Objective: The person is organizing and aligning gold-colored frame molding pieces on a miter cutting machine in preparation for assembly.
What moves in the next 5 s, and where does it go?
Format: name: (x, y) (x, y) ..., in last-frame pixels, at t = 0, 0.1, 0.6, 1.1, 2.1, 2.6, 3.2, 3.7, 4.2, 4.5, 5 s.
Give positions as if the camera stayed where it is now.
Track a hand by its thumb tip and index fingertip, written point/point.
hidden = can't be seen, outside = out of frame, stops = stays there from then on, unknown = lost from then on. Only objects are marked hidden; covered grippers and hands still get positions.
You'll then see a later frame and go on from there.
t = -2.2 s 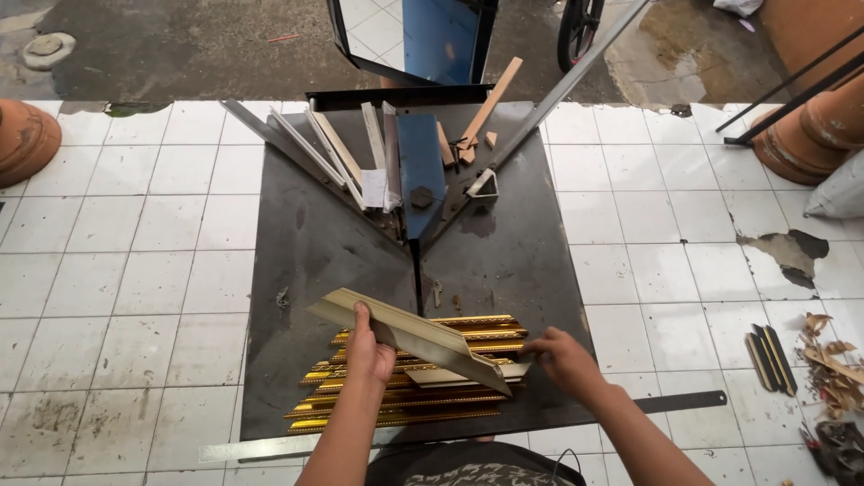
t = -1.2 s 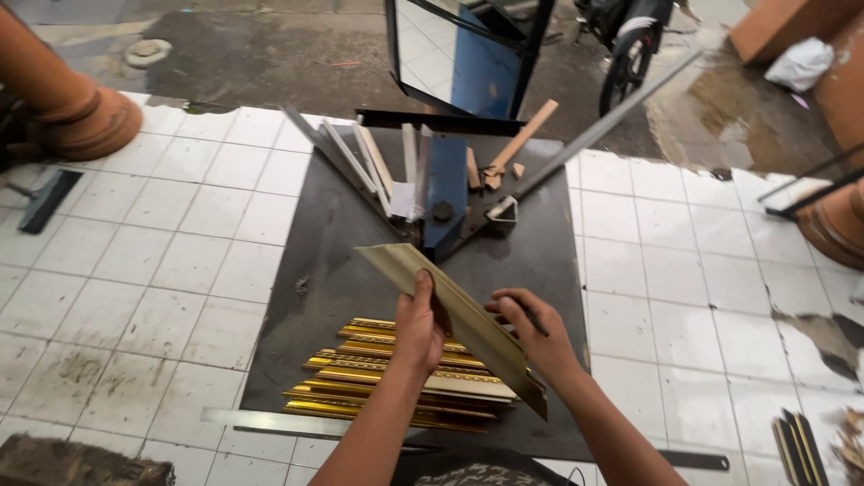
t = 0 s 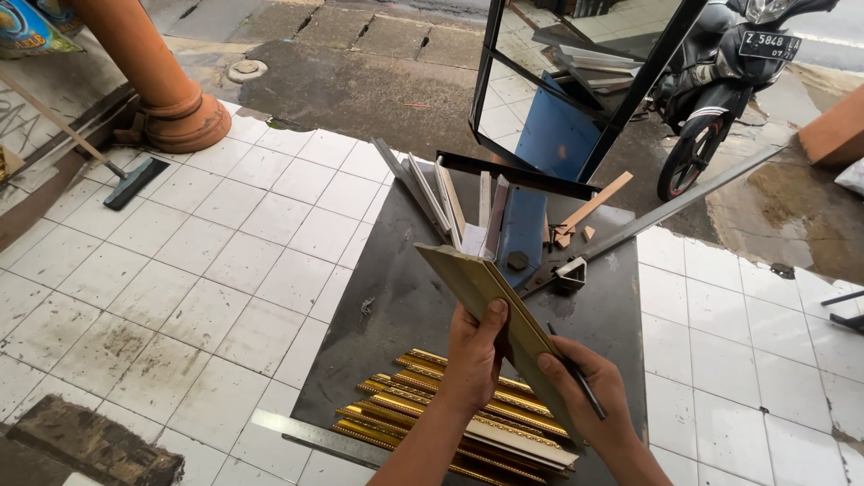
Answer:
long gold frame molding: (499, 344) (498, 342) (495, 325) (487, 316) (459, 304) (443, 280) (441, 273) (442, 275) (444, 275) (446, 276) (465, 292)
short beige-backed molding piece: (508, 311) (507, 310) (507, 297) (503, 288) (465, 277) (445, 263) (442, 256) (443, 257) (447, 256) (449, 256) (466, 275)
black pencil: (578, 373) (577, 371) (576, 353) (572, 343) (585, 275) (599, 291) (583, 294) (583, 297) (587, 296) (587, 298) (622, 333)
left hand: (499, 300)/(500, 292) (498, 298)/(498, 289) (485, 275)/(484, 264) (475, 265)/(472, 256) (410, 243)/(408, 248) (390, 226)/(393, 220) (392, 224)/(391, 220) (393, 217)/(398, 223) (397, 219)/(400, 219) (400, 218)/(401, 215) (425, 238)/(424, 235)
right hand: (541, 359)/(535, 341) (540, 357)/(534, 340) (533, 336)/(528, 327) (527, 325)/(523, 311) (570, 250)/(530, 266) (566, 303)/(558, 307) (558, 308)/(553, 315) (560, 313)/(552, 313) (565, 310)/(555, 313) (565, 311)/(556, 313) (608, 338)/(604, 355)

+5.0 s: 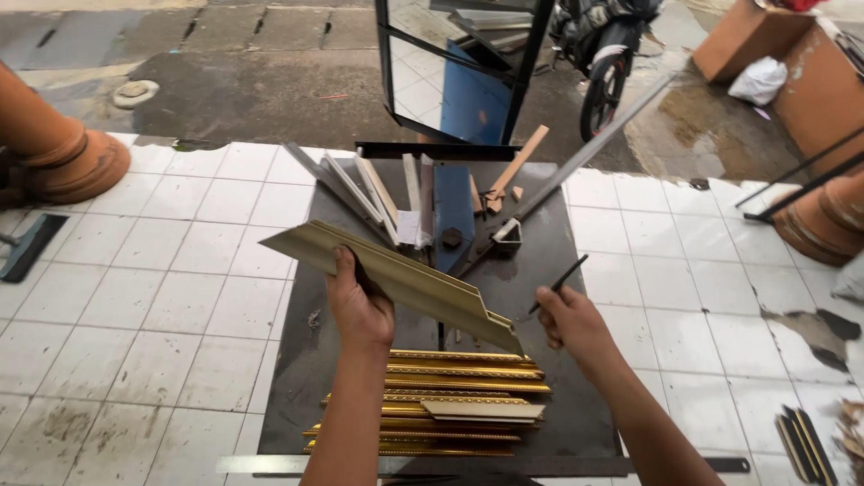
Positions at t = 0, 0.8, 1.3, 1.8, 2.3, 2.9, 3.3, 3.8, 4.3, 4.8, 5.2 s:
long gold frame molding: (394, 288) (526, 340) (511, 342) (527, 313) (529, 323) (497, 304) (505, 291) (501, 275) (495, 275) (490, 276) (496, 268)
short beige-backed molding piece: (398, 267) (533, 324) (577, 394) (582, 387) stops
black pencil: (555, 286) (556, 365) (556, 409) (556, 409) (556, 409) (556, 409) (556, 409) (556, 409) (556, 409) (556, 409) hidden
triangular metal stop block: (508, 234) (508, 234) (508, 234) (508, 234) (508, 234) (508, 234) (497, 234) (503, 230) (504, 226) (527, 194) (525, 191)
left hand: (339, 245)/(340, 241) (519, 289)/(520, 290) (500, 272)/(494, 283) (516, 250)/(515, 254) (454, 382)/(438, 362) (463, 347)/(464, 341) (485, 334)/(489, 331) (482, 324)/(485, 318) (473, 327)/(473, 322) (464, 331)/(461, 319) (462, 332)/(458, 324)
right hand: (540, 296)/(539, 313) (552, 345)/(553, 339) (577, 408)/(582, 425) (509, 327)/(500, 321) (516, 316)/(514, 328) (500, 279)/(511, 303) (481, 232)/(493, 228) (489, 218)/(492, 223) (499, 216)/(495, 213) (518, 200)/(523, 193) (506, 265)/(502, 264)

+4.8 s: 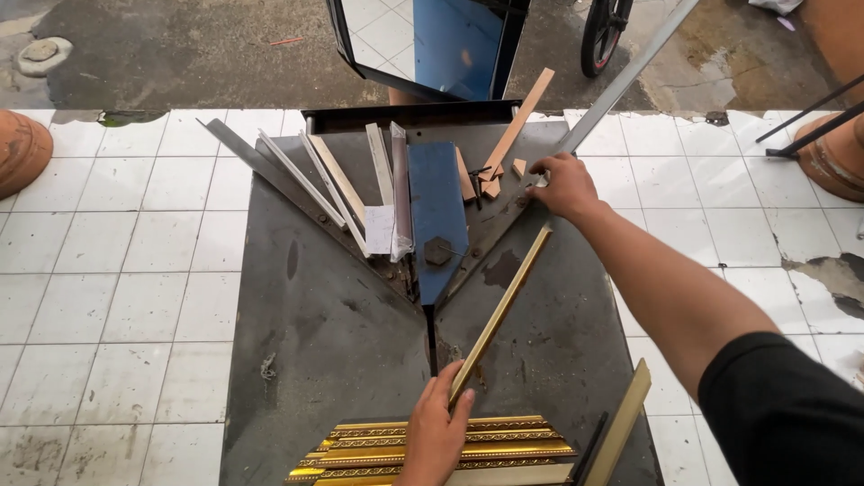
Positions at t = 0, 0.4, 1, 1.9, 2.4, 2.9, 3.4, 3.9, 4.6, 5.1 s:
long gold frame molding: (501, 313) (509, 305) (505, 289) (486, 280) (489, 277) (486, 240) (491, 272) stops
small gold molding offcut: hidden hidden hidden hidden hidden (422, 310) (422, 310) (435, 367) (646, 331) hidden
left hand: (470, 388)/(463, 363) (467, 392)/(460, 377) (386, 372)/(341, 328) (386, 376)/(342, 327) (385, 376)/(345, 329) (385, 331)/(345, 289) (394, 368)/(364, 333) (429, 385)/(426, 382) (655, 338)/(652, 330) (633, 282)/(623, 270)
right hand: (528, 185)/(535, 173) (522, 295)/(514, 284) (499, 280)/(510, 281) (480, 291)/(501, 261) (477, 296)/(499, 266) (474, 256)/(497, 225) (479, 299)/(501, 277) (517, 379)/(499, 376) (658, 299)/(649, 311) (595, 242)/(585, 240)

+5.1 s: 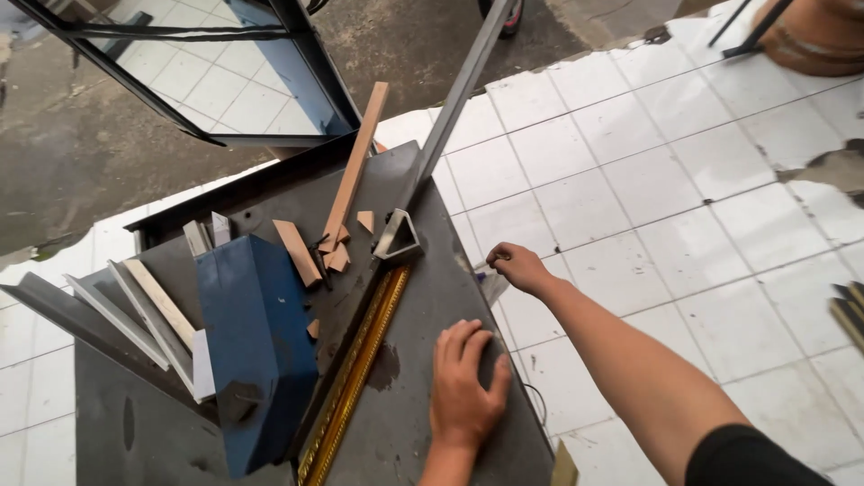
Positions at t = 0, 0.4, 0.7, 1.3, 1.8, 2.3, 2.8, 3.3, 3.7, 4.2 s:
long gold frame molding: (355, 374) (355, 374) (355, 374) (360, 362) (380, 374) (370, 365) (375, 348) (372, 351) (371, 344) (360, 325)
left hand: (502, 358)/(492, 339) (503, 362)/(488, 342) (510, 361)/(489, 340) outside outside outside outside outside outside outside/(136, 467)
right hand: (500, 268)/(490, 267) (481, 303)/(474, 297) (494, 268)/(497, 275) (327, 444)/(315, 423) (337, 455)/(327, 454) (332, 443)/(324, 409) (325, 419)/(344, 370) (320, 425)/(343, 374) (321, 413)/(340, 369) (308, 393)/(328, 350)

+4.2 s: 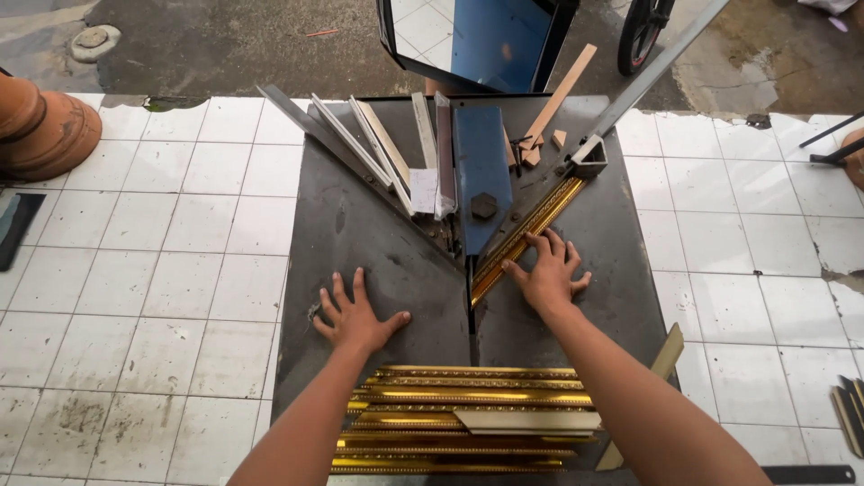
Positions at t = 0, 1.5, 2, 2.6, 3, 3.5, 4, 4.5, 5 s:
long gold frame molding: (525, 239) (525, 215) (527, 257) (542, 275) (540, 270) (532, 255) stops
left hand: (408, 314)/(357, 270) (409, 291)/(355, 247) (410, 335)/(353, 288) stops
right hand: (507, 263)/(528, 239) (503, 239)/(524, 210) (507, 284)/(523, 255) (520, 310)/(521, 300) (515, 300)/(515, 284) (522, 269)/(540, 245) (513, 277)/(535, 251) stops

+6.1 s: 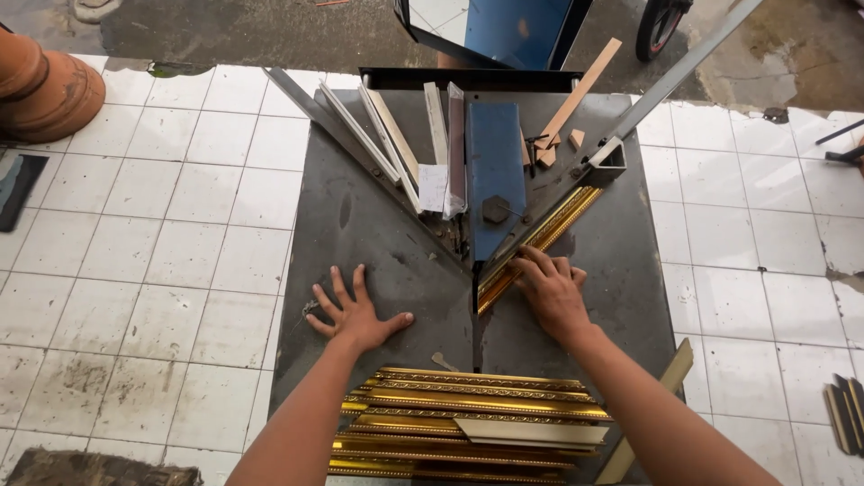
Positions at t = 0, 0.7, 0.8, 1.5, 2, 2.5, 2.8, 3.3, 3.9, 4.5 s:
long gold frame molding: (537, 247) (538, 261) (538, 262) (539, 244) (537, 245) (535, 244) (534, 208) (537, 229) (538, 243) (538, 209)
left hand: (411, 319)/(359, 270) (412, 317)/(359, 267) (411, 318)/(359, 267) (414, 318)/(360, 267) (414, 319)/(359, 268) (411, 316)/(358, 266) (414, 277)/(361, 230) (416, 300)/(362, 251) (414, 317)/(359, 267) (415, 281)/(361, 232)
right hand: (513, 282)/(514, 262) (521, 289)/(519, 284) (521, 288)/(518, 284) (517, 261)/(543, 234) (516, 263)/(544, 235) (514, 261)/(542, 237) (511, 224)/(539, 203) (514, 246)/(542, 223) (515, 261)/(543, 237) (517, 230)/(544, 205)

